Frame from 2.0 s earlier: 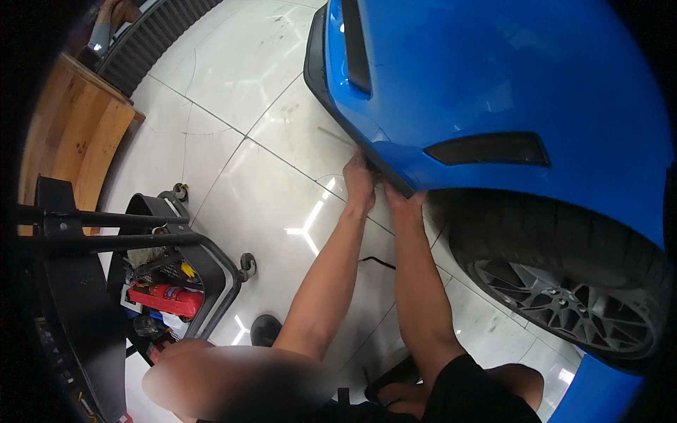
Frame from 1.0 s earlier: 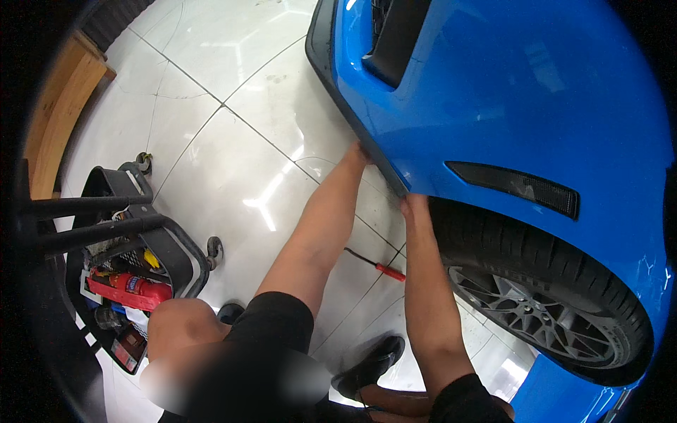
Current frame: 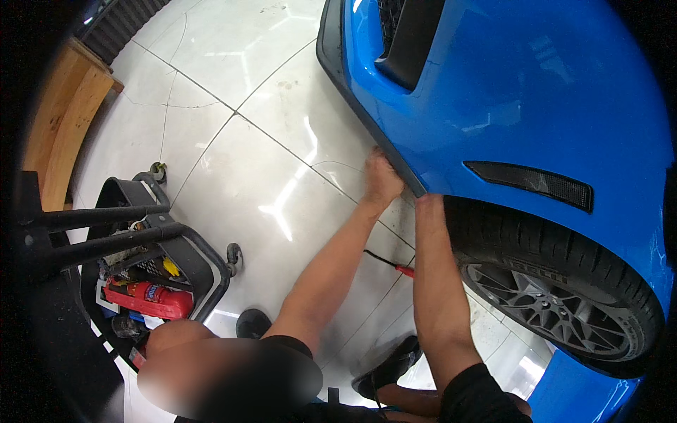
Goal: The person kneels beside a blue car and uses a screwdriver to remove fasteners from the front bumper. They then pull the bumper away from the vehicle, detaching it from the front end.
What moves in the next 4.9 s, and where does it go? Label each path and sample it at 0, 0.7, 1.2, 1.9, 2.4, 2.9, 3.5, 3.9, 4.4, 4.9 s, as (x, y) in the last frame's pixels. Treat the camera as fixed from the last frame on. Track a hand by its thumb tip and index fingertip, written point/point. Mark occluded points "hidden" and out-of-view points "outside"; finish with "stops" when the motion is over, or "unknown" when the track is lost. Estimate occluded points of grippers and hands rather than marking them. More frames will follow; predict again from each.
L-shaped metal hex key: hidden (406, 197) (411, 213) (373, 173) (345, 145) (344, 146) hidden hidden hidden hidden
right hand: (441, 152)/(432, 145) (412, 201)/(406, 186) (424, 217)/(417, 205) (379, 163)/(383, 152) (385, 156)/(388, 145) (418, 154)/(397, 147) (420, 162)/(408, 155) (410, 165)/(406, 160) (408, 186)/(418, 171) (386, 171)/(384, 163)

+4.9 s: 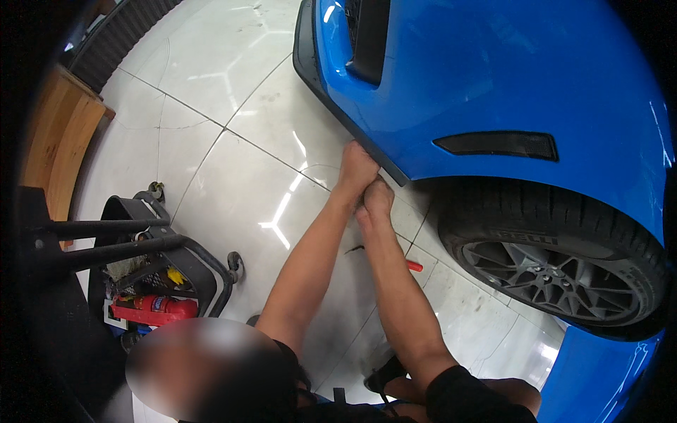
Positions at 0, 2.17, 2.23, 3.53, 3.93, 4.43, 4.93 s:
L-shaped metal hex key: hidden (372, 215) (369, 213) (328, 162) hidden hidden hidden
right hand: (372, 169)/(369, 162) (376, 204)/(380, 183) (376, 206)/(377, 186) (377, 154)/(370, 146) (385, 144)/(380, 136) (385, 163)/(388, 155) (387, 170)/(392, 163)

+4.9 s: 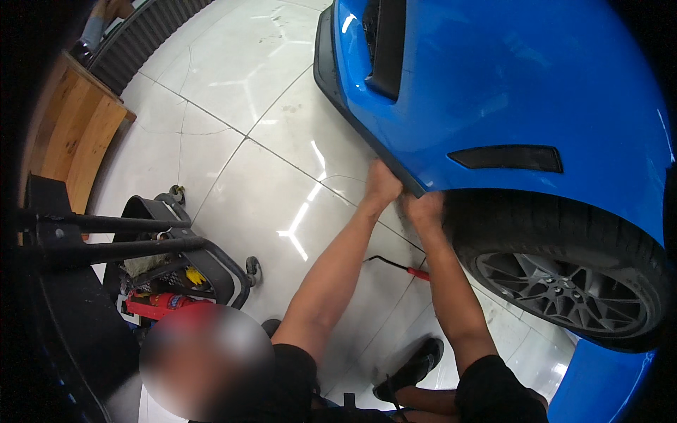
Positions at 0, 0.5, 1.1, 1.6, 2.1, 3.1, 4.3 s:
L-shaped metal hex key: hidden (378, 210) (386, 203) (393, 199) (413, 211) hidden hidden
left hand: (407, 165)/(406, 159) (406, 155)/(404, 148) (399, 152)/(396, 143) (400, 160)/(400, 152) (397, 160)/(398, 151) (409, 158)/(405, 142) (390, 161)/(386, 157)
right hand: (408, 181)/(414, 175) (385, 196)/(377, 194) (375, 186)/(372, 186) (384, 213)/(383, 224) (408, 220)/(415, 219) (397, 174)/(404, 167) (378, 171)/(384, 167)

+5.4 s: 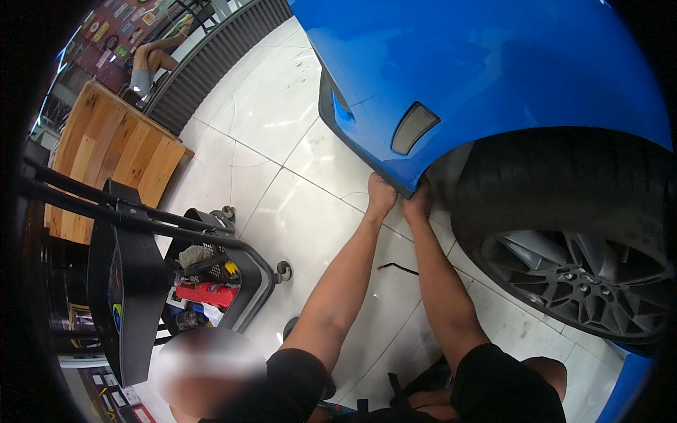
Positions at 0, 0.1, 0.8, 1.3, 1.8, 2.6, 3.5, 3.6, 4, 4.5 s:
L-shaped metal hex key: hidden hidden hidden hidden hidden (440, 204) (428, 223) stops
left hand: (401, 174)/(403, 170) (409, 170)/(410, 164) (406, 171)/(404, 170) (407, 170)/(408, 165) (402, 164)/(410, 162) (411, 164)/(418, 156) (401, 162)/(409, 159) (401, 159)/(410, 156) (404, 162)/(413, 160) (399, 159)/(407, 157)
right hand: (402, 179)/(407, 170) (413, 181)/(417, 174) (406, 183)/(413, 175) (409, 175)/(412, 172) (410, 175)/(414, 170) (436, 206)/(434, 213) (413, 253)/(409, 263) stops

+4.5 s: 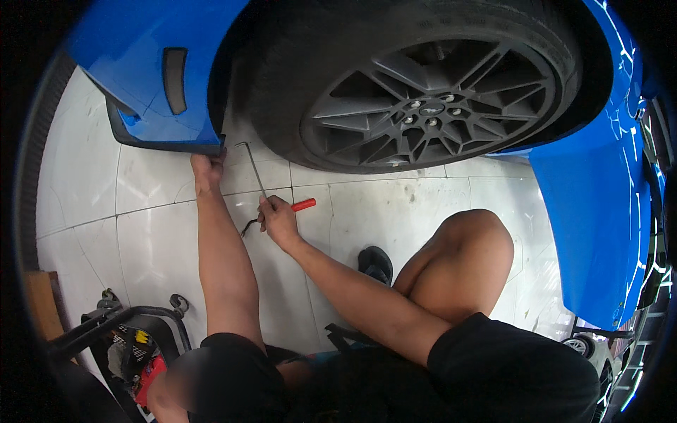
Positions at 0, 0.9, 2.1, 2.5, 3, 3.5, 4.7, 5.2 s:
left hand: (201, 136)/(207, 130) (192, 136)/(200, 128) (202, 131)/(209, 126) (210, 132)/(220, 128) (204, 253)/(173, 245) (211, 269)/(176, 264) (185, 222)/(180, 229) (220, 143)/(190, 163)
right hand: (261, 197)/(261, 212) (258, 204)/(258, 219) (250, 207)/(252, 220) (254, 185)/(253, 197) (233, 113)/(238, 107) (219, 110)/(217, 110) (214, 142)/(209, 138) (213, 146)/(201, 148)

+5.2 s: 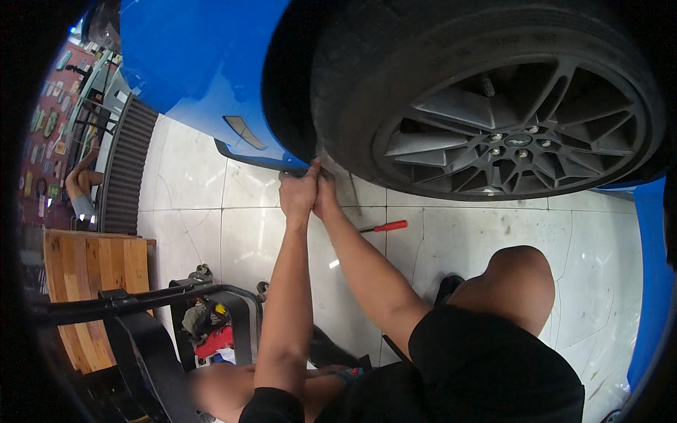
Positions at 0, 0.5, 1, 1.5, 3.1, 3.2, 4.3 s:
left hand: (317, 163)/(291, 176) (310, 169)/(291, 182) (330, 36)/(247, 84) outside outside outside (118, 35)/(148, 24)
right hand: (313, 163)/(302, 163) (306, 174)/(303, 168) (310, 162)/(308, 151) (221, 107)/(272, 44) (338, 19)/outside (321, 27)/outside (267, 148)/(274, 128)

